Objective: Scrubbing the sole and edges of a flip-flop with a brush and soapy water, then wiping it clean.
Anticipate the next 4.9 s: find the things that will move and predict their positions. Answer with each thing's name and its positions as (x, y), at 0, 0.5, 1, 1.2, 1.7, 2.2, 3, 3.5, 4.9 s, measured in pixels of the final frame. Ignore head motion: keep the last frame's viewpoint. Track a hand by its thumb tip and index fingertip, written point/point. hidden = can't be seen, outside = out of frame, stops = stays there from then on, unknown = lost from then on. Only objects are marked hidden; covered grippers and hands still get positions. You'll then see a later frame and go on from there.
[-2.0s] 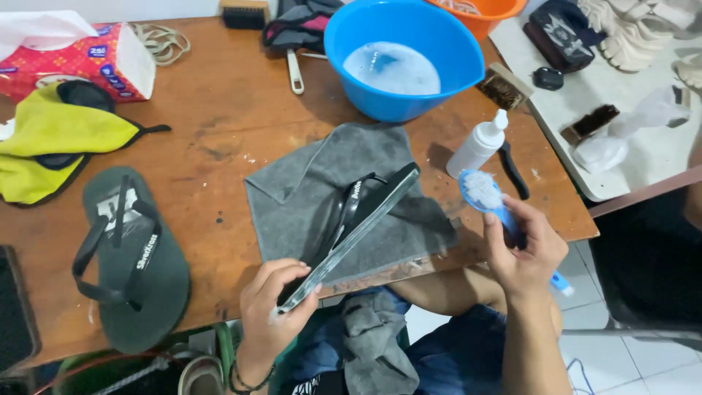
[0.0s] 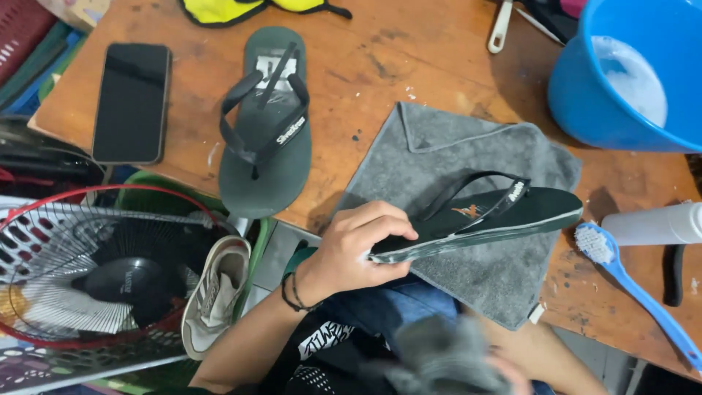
dark green flip-flop: (477, 223) (475, 207) (456, 210) (449, 223) (480, 210) (460, 213) (452, 204) (463, 201) (458, 212)
crumpled gray wiping cloth: (444, 357) (365, 268) (407, 297) (465, 296) (370, 271) (498, 245) (441, 253) (425, 233) (563, 223)
left hand: (410, 251)/(411, 239) (391, 229)/(400, 229) (388, 237)/(398, 226) (399, 247)/(395, 234) (374, 246)/(377, 231) (391, 250)/(375, 245) (381, 240)/(360, 234) (355, 232)/(355, 230) (384, 231)/(378, 226)
right hand: (457, 316)/(457, 301) (355, 285)/(367, 247) (413, 302)/(406, 296) (441, 320)/(460, 300) (360, 282)/(355, 272) (494, 257)/(483, 248) (452, 256)/(443, 251) (418, 260)/(410, 254) (575, 231)/(595, 205)

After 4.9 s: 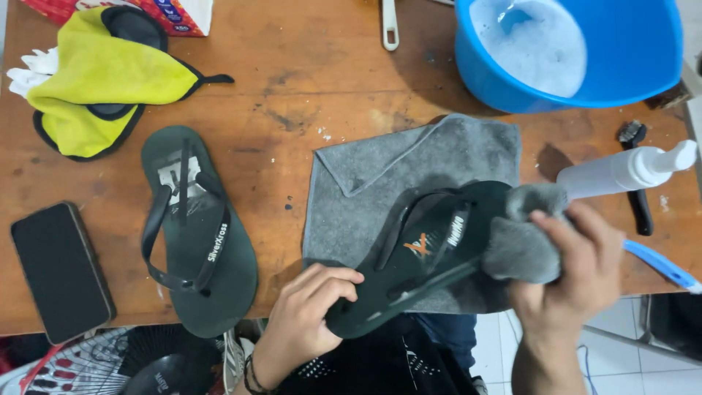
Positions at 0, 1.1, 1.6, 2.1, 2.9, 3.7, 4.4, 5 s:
dark green flip-flop: (422, 255) (425, 251) (429, 252) (422, 259) (423, 264) (423, 261) (393, 230) (386, 243)
crumpled gray wiping cloth: (524, 239) (409, 289) (398, 369) (512, 273) (522, 316) (517, 335) (458, 269) (456, 274)
left hand: (359, 301)/(350, 303) (348, 303)/(349, 304) (363, 304)/(352, 298) (346, 313)/(348, 304) (313, 306)/(342, 288) (313, 299)/(339, 287) (324, 276)/(303, 266) (314, 282)/(288, 285)
right hand: (537, 247)/(548, 215) (374, 310)/(390, 307) (450, 394)/(432, 392) (503, 303)/(538, 249) (549, 331)/(558, 302) (576, 374)/(557, 329) (484, 287)/(485, 268) (497, 310)/(502, 268)

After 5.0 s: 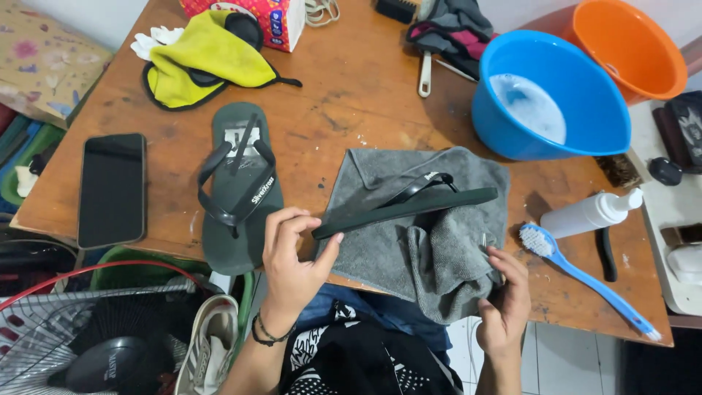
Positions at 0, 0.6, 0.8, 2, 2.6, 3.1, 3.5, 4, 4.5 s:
dark green flip-flop: (406, 206) (414, 206) (415, 205) (409, 193) stops
left hand: (338, 233)/(318, 225) (334, 233)/(319, 232) (333, 231)/(319, 230) (330, 222)/(321, 209) stops

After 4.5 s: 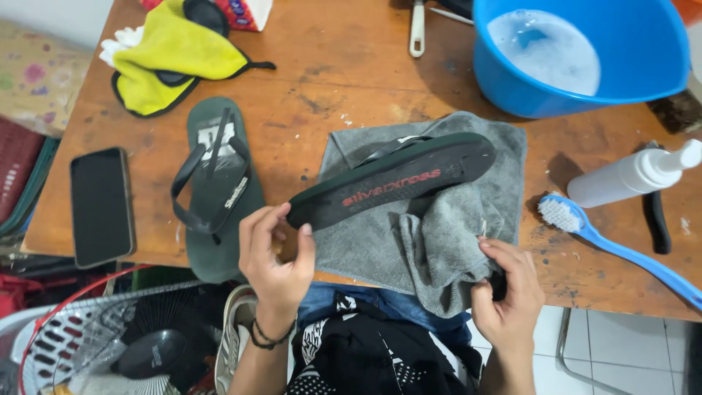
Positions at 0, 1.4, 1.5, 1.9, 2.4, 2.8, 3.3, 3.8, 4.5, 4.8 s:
dark green flip-flop: (391, 179) (388, 181) (388, 181) (394, 180) (385, 182) (380, 189) (380, 190) (382, 187) (388, 185) (391, 187)
left hand: (302, 223)/(288, 208) (301, 223)/(287, 206) (301, 223)/(287, 206) (292, 223)/(290, 207) (280, 221)/(280, 209) (292, 218)/(289, 212) (287, 219)/(287, 213) (295, 220)/(290, 213) (312, 220)/(291, 213) (318, 220)/(292, 215)
right hand: (488, 280)/(483, 251) (489, 278)/(482, 250) (489, 278)/(482, 251) (493, 279)/(486, 249) (495, 280)/(493, 245) (495, 278)/(496, 239) (496, 276)/(498, 240) stops

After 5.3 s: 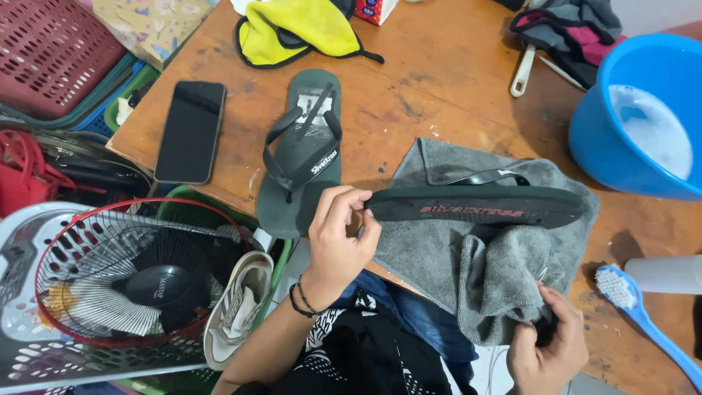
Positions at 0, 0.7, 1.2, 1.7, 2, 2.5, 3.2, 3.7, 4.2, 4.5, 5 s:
dark green flip-flop: (474, 204) (468, 205) (466, 205) (470, 207) (496, 210) (487, 201) (468, 200) (464, 200) (461, 202) (463, 210) (520, 173)
left hand: (363, 210)/(369, 198) (362, 208)/(364, 200) (371, 212)/(362, 195) (378, 210)/(372, 194) (425, 198)/(423, 186) (507, 156)/(497, 152) (525, 167)/(485, 164) (530, 182)/(516, 191) (531, 184)/(526, 193) (535, 186)/(517, 200) (560, 118)/(567, 124)
right hand: (532, 325)/(544, 293) (527, 325)/(536, 294) (524, 323)/(529, 294) stops

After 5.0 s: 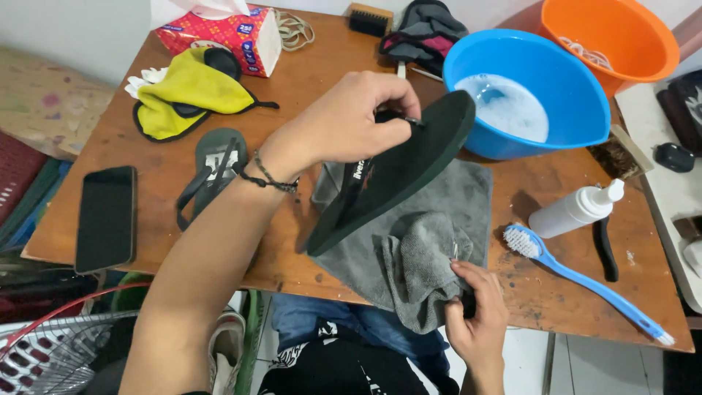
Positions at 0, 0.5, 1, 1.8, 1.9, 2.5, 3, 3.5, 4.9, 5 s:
dark green flip-flop: (393, 176) (417, 117) (386, 169) (384, 191) (385, 194) (378, 235) (382, 231) (382, 227) (373, 210) (370, 210)
blue long-handled scrub brush: (587, 283) (587, 283) (587, 283) (587, 283) (587, 283) (574, 280) (576, 329) (502, 322) (576, 337) (626, 321)
left hand: (402, 125)/(413, 128) (413, 72)/(411, 90) (400, 126)/(409, 129) (432, 143)/(450, 138) (432, 157)/(450, 158) (423, 213)/(443, 220) (409, 206)/(396, 199) (402, 189)/(405, 195) (370, 225)/(365, 207) (365, 228)/(363, 205)
right hand: (458, 297)/(453, 270) (459, 300)/(454, 271) (455, 298)/(453, 268) (462, 322)/(455, 276) (477, 332)/(466, 289) (547, 277)/(561, 257) (566, 311)/(580, 294) (504, 309)/(510, 298) (589, 314)/(586, 301) (611, 285)/(630, 264)

